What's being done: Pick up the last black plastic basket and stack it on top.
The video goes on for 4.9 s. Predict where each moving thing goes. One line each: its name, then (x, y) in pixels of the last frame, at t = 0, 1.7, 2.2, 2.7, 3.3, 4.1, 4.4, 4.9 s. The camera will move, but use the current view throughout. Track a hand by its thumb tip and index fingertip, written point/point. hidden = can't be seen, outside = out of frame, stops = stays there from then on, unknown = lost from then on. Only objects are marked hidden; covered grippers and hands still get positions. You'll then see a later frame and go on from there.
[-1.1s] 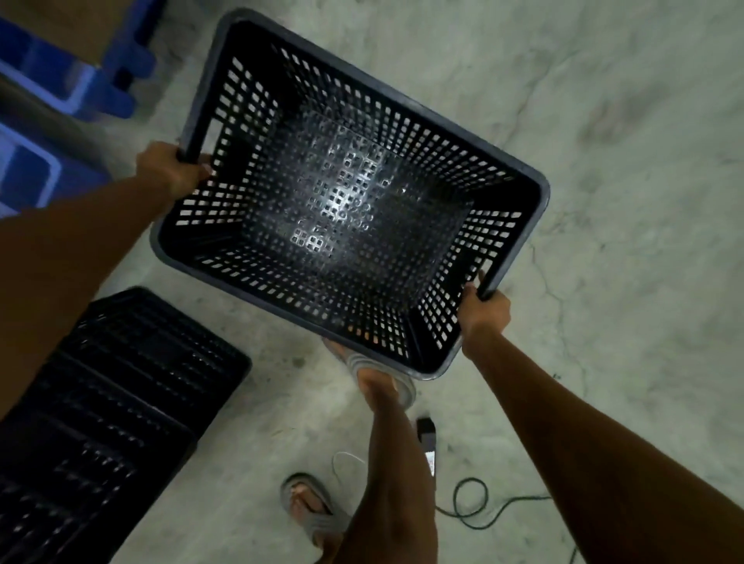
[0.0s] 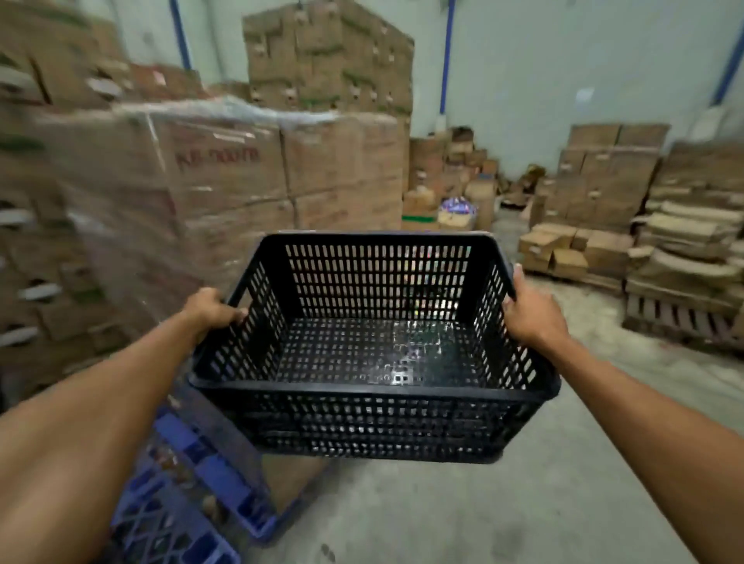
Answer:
black plastic basket: (374, 343) hidden outside outside outside outside outside outside
right hand: (509, 298)/(522, 263) outside unknown

